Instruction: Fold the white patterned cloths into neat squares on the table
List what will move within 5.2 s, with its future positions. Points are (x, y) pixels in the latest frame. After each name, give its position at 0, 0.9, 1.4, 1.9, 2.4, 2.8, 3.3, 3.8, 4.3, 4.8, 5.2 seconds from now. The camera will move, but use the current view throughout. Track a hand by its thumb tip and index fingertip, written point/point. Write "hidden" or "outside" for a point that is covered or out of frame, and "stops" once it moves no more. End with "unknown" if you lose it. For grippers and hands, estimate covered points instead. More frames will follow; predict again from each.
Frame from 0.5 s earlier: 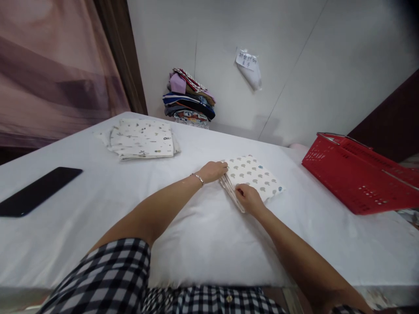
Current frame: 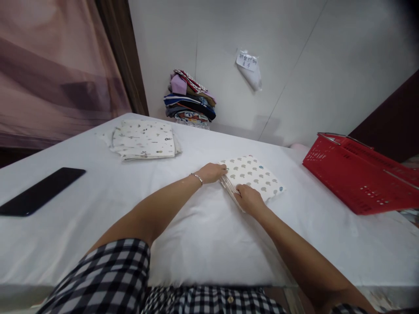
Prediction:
left hand: (220, 174)/(223, 176) (222, 173)/(223, 174) (226, 181)/(231, 177) (221, 176)/(222, 178) (222, 177)/(223, 179) (223, 178)/(223, 180) (235, 171)/(236, 166) (231, 171)/(229, 162) (242, 174)/(234, 165) stops
right hand: (236, 193)/(238, 194) (238, 193)/(237, 195) (240, 191)/(239, 195) (238, 193)/(237, 196) (238, 195)/(238, 194) (238, 198)/(237, 197) (235, 200)/(232, 197) (238, 207)/(233, 203) (237, 210)/(233, 209) (260, 180)/(261, 173) (254, 173)/(256, 167)

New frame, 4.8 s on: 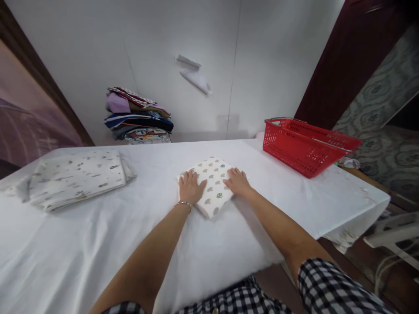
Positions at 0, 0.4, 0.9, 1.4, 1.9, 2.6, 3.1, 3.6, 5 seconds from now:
white cloth with gray mushroom print: (211, 184) (211, 184) (210, 189) (217, 184) (216, 186) (222, 187) stops
left hand: (205, 181)/(197, 174) (205, 182)/(197, 174) (204, 183)/(196, 174) (204, 182)/(196, 174) (201, 199)/(189, 190) (196, 202)/(192, 194) (196, 202)/(198, 203) (196, 204)/(198, 206) (197, 203)/(197, 201)
right hand: (223, 180)/(224, 173) (218, 176)/(220, 169) (206, 167)/(210, 161) (230, 170)/(233, 169) (237, 178)/(239, 177) (218, 209)/(213, 194) (214, 223)/(208, 210) (216, 220)/(208, 209) (219, 220)/(206, 213)

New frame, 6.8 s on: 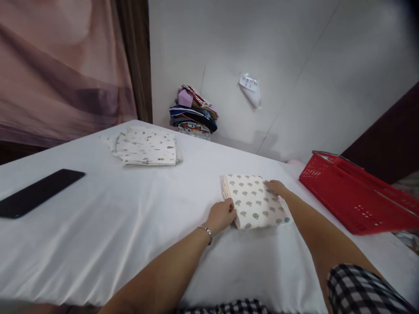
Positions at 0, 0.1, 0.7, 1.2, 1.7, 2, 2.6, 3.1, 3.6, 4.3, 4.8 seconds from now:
left hand: (234, 210)/(233, 210) (234, 210)/(233, 210) (234, 211)/(234, 211) (235, 208)/(233, 212) (234, 209)/(234, 211) (235, 209)/(233, 211) (234, 209)/(234, 211) (234, 208)/(234, 210) (239, 212)/(237, 216) (234, 215)/(237, 214) (244, 234)/(255, 220)

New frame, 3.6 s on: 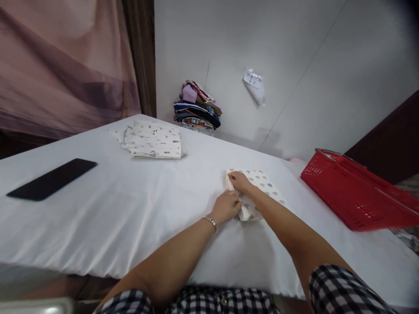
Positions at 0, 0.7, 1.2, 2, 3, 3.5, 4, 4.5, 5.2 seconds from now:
white cloth with gray mushroom print: (256, 193) (254, 194) (259, 192) (262, 191) (271, 198) (240, 189) (240, 186) (245, 185) (244, 184)
left hand: (241, 203)/(240, 208) (236, 206)/(239, 206) (246, 224)/(257, 211) (248, 213)/(260, 202) (246, 148)/(247, 137) (221, 163)/(218, 158) (216, 161)/(213, 160) (217, 186)/(215, 188) (220, 190)/(216, 196)
right hand: (232, 180)/(227, 179) (277, 194)/(277, 190) (285, 201)/(284, 198) (293, 190)/(289, 183) (316, 178)/(310, 174) (256, 168)/(257, 172) (247, 176)/(245, 170) (233, 197)/(230, 188) (232, 199)/(227, 197)

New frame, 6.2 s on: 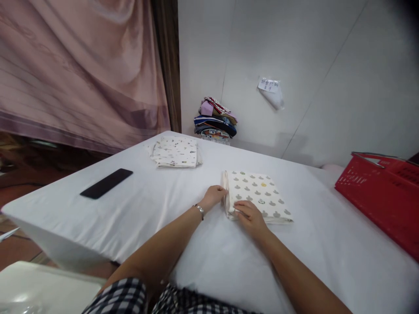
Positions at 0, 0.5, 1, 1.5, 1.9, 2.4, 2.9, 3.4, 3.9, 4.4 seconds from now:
left hand: (227, 192)/(225, 196) (226, 189)/(226, 191) (227, 177)/(226, 176) (226, 173)/(225, 174) (225, 173)/(225, 174) (226, 172)/(225, 174) (231, 184)/(224, 190) (228, 190)/(225, 192) (230, 191)/(227, 192) (231, 188)/(225, 191)
right hand: (237, 213)/(232, 210) (237, 214)/(232, 210) (237, 213)/(232, 209) (237, 213)/(232, 209) (236, 214)/(232, 209) (236, 215)/(232, 209) (235, 217)/(231, 209) (239, 213)/(235, 205) (248, 207)/(244, 203) (246, 206)/(243, 203)

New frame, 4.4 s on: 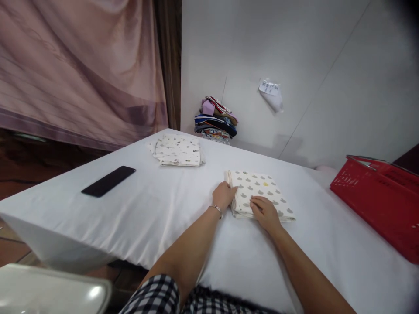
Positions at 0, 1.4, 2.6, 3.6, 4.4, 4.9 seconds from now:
left hand: (236, 187)/(230, 190) (230, 190)/(229, 190) (230, 187)/(228, 189) (237, 189)/(231, 194) (237, 195)/(230, 197) (245, 204)/(241, 206)
right hand: (253, 204)/(249, 201) (256, 205)/(254, 203) (229, 174)/(228, 175) (244, 217)/(242, 204) (298, 216)/(294, 209) (285, 204)/(284, 209)

